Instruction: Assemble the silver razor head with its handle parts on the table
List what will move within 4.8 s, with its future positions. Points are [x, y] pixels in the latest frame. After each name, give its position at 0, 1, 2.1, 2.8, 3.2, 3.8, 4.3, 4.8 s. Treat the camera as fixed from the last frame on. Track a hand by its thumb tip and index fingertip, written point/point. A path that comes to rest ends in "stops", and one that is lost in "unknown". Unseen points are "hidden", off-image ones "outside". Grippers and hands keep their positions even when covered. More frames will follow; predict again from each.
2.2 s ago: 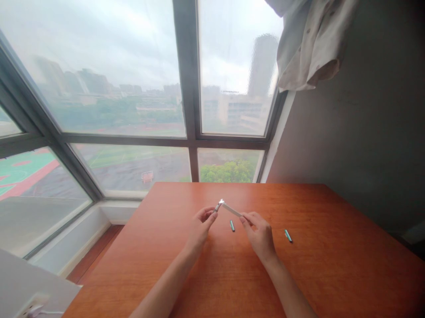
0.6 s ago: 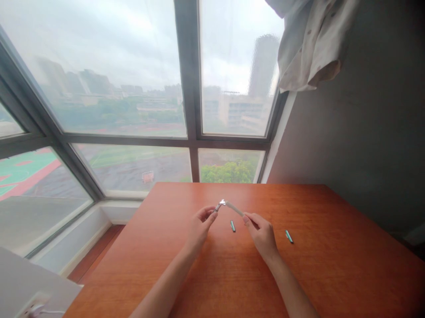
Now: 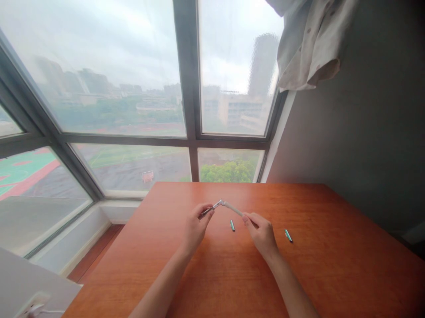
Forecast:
silver razor handle: [212, 208] [213, 209] [216, 211] [216, 210] [215, 209] [217, 210] [217, 214] [219, 214]
left hand: [214, 212]/[214, 208] [215, 213]/[215, 210] [216, 215]/[219, 212] [216, 215]/[218, 212] [215, 213]/[216, 210] [218, 213]/[219, 210] [218, 212]/[222, 211] [220, 213]/[223, 213]

